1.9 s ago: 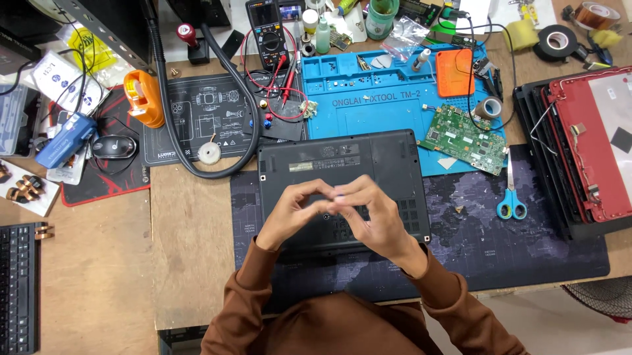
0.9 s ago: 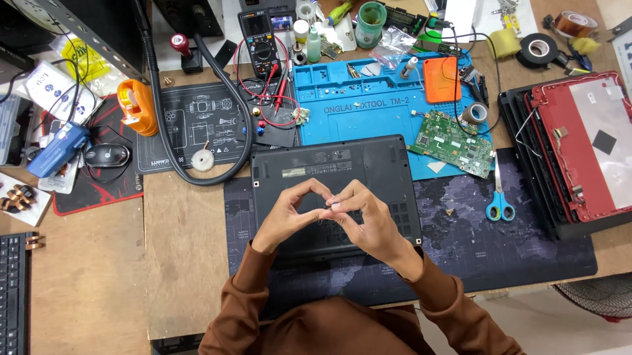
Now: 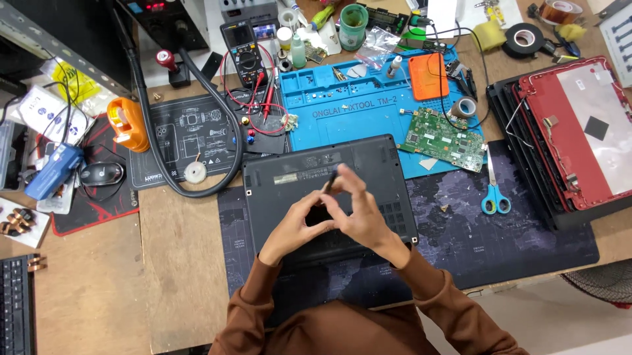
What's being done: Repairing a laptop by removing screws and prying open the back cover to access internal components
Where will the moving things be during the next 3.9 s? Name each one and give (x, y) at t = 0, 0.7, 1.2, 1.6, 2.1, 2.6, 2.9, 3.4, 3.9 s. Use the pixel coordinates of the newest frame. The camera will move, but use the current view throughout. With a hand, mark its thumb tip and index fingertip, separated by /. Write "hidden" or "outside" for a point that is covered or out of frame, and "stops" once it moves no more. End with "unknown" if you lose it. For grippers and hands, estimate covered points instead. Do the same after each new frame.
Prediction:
black screwdriver with blue cap: (329, 185) (356, 132) (354, 131) (356, 132) (356, 132) (356, 133) (357, 132) (373, 122) (375, 130)
left hand: (336, 223)/(334, 201) (308, 137)/(308, 133) (288, 81)/(289, 78) (289, 79)/(289, 78) (291, 79)/(288, 76) (294, 82)/(291, 82) (304, 76)/(302, 78) (305, 78)/(304, 80) (242, 151)/(243, 152)
right hand: (325, 200)/(340, 163) (360, 140)/(361, 133) (361, 138)/(363, 134) (362, 136)/(364, 134) (361, 137)/(364, 135) (360, 137)/(363, 136) (361, 136)/(365, 136) (376, 130)/(373, 130) (371, 133)/(381, 141)

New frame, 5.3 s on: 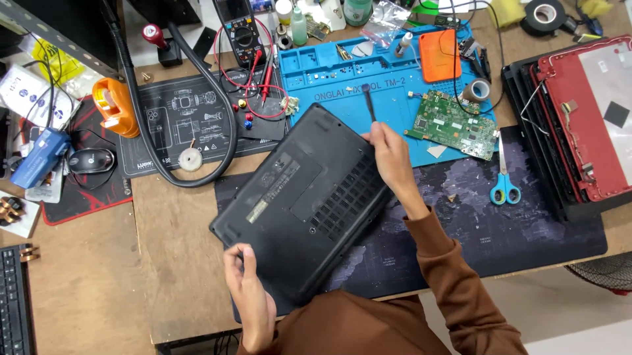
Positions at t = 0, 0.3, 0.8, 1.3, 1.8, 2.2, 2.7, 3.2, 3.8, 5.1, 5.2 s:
black screwdriver with blue cap: (373, 115) (390, 115) (429, 129) (411, 144) (413, 143) (411, 142) (417, 138) (417, 119) (348, 101) (335, 101) (334, 99)
left hand: (244, 249)/(251, 251) (243, 251)/(248, 249) (343, 169)/(344, 168) (332, 159)/(335, 159) (331, 155)/(333, 155) (330, 151)/(334, 152) (336, 151)/(338, 152) (338, 143)/(329, 128) (343, 135)/(320, 107) stops
right hand: (374, 125)/(367, 146) (391, 117)/(382, 131) (417, 130)/(410, 126) (421, 143)/(426, 135) (422, 142)/(428, 135) (416, 141)/(424, 135) (427, 134)/(434, 132) (423, 116)/(473, 94) (352, 99)/(368, 76) (332, 91)/(342, 80) (336, 88)/(339, 78)

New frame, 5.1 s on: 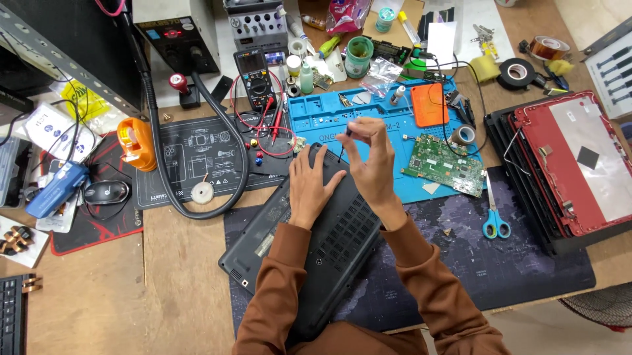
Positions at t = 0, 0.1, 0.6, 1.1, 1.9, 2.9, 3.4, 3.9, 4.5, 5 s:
black laptop: (310, 242) (310, 242) (310, 242) (310, 242) (310, 242) (323, 220) (327, 212) (337, 230) (343, 221) (330, 227)
black screwdriver with blue cap: (345, 143) (344, 142) (348, 147) (349, 140) (400, 181) (393, 261) (405, 190) (391, 183) (374, 158) (334, 162)
left hand: (345, 171)/(324, 147) (345, 171)/(324, 146) (344, 171)/(324, 146) (346, 171)/(325, 146) (322, 192)/(295, 168) (281, 178)/(276, 185) (273, 220)/(262, 210) (293, 260)/(286, 243) (299, 267)/(312, 267) (304, 281)/(315, 290)
right hand: (342, 134)/(351, 126) (346, 132)/(348, 124) (350, 135)/(364, 127) (355, 132)/(357, 123) (395, 182)/(386, 168) (371, 239)/(374, 251) (376, 191)/(382, 180) (358, 200)/(364, 183) (351, 183)/(356, 172) (322, 180)/(340, 176)

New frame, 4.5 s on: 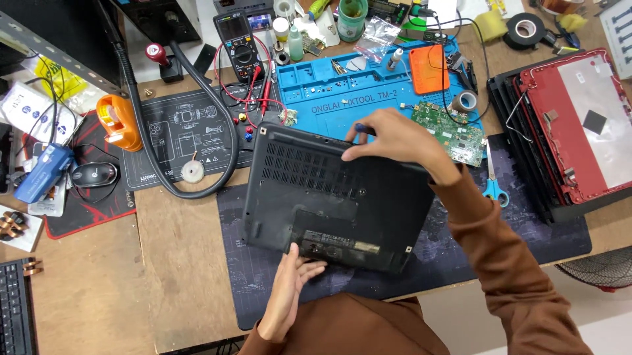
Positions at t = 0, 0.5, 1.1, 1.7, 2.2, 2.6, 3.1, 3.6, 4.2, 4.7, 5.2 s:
black laptop: (338, 197) (325, 202) stops
black screwdriver with blue cap: (367, 131) (327, 136) (359, 112) (394, 110) (396, 97) (394, 95) (388, 96) (387, 104) (404, 117) (408, 134) (406, 135)
left hand: (294, 245)/(307, 244) (299, 257)/(311, 265) (316, 244)/(320, 264) (305, 82)/(304, 81) (303, 69)/(305, 65) (303, 72)/(302, 70) (307, 77)/(305, 75) (306, 69)/(305, 66) (290, 135)/(289, 130) (333, 150)/(337, 147) (330, 147)/(337, 149)
right hand: (343, 158)/(349, 146) (316, 155)/(334, 150) (340, 111)/(353, 126) (415, 87)/(401, 122) (417, 73)/(401, 109) (418, 72)/(401, 107) (407, 72)/(393, 108) (404, 82)/(391, 116) (406, 111)/(401, 115) (422, 129)/(433, 120) (419, 131)/(428, 124)

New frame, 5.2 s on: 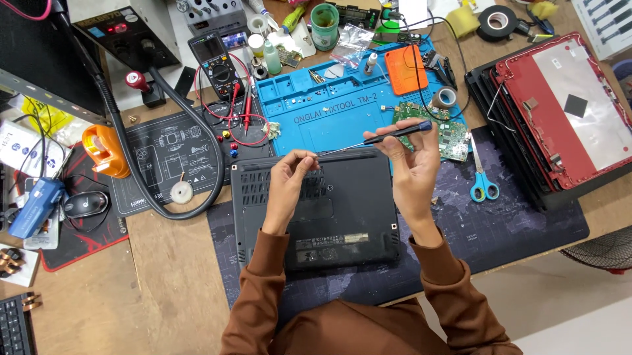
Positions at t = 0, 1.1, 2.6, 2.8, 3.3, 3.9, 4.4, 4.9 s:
black screwdriver with blue cap: (379, 139) (332, 137) stops
left hand: (311, 157)/(318, 158) (326, 161)/(318, 152) stops
right hand: (391, 134)/(399, 127) (340, 132)/(342, 119) (327, 130)/(341, 124) (333, 127)/(335, 122) (328, 130)/(331, 125) (329, 129)/(338, 124) (330, 136)/(331, 133) (339, 134)/(339, 126)

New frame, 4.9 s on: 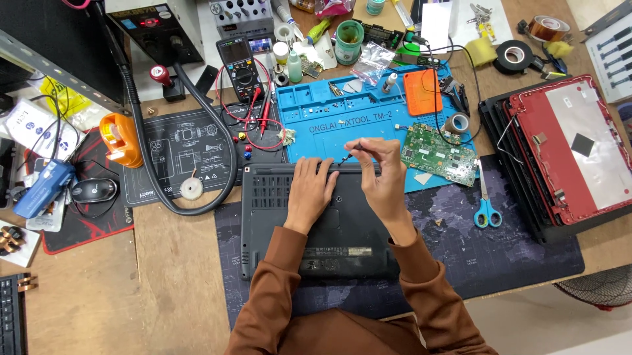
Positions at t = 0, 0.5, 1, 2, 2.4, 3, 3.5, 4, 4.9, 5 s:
black laptop: (321, 222) (321, 222) (321, 222) (323, 221) (316, 228) (299, 197) (305, 221) (304, 229) (294, 219) (293, 214)
black screwdriver with blue cap: (351, 155) (349, 154) (349, 147) (419, 210) (417, 213) (412, 230) (426, 213) (422, 215) (399, 238) (401, 234)
left hand: (338, 173)/(331, 161) (338, 173)/(330, 161) (338, 172)/(331, 160) (356, 179)/(333, 168) (350, 182)/(322, 178) (261, 148)/(250, 163) (249, 194)/(243, 210) (249, 210)/(243, 229) (233, 207)/(236, 228) (230, 206)/(235, 227)
right hand: (361, 149)/(362, 143) (355, 150)/(362, 146) (353, 140)/(361, 132) (400, 206)/(403, 197) (395, 209)/(395, 206) (392, 220)/(388, 192) (397, 206)/(406, 169) (399, 205)/(399, 176) (374, 234)/(372, 228) (375, 228)/(373, 221)

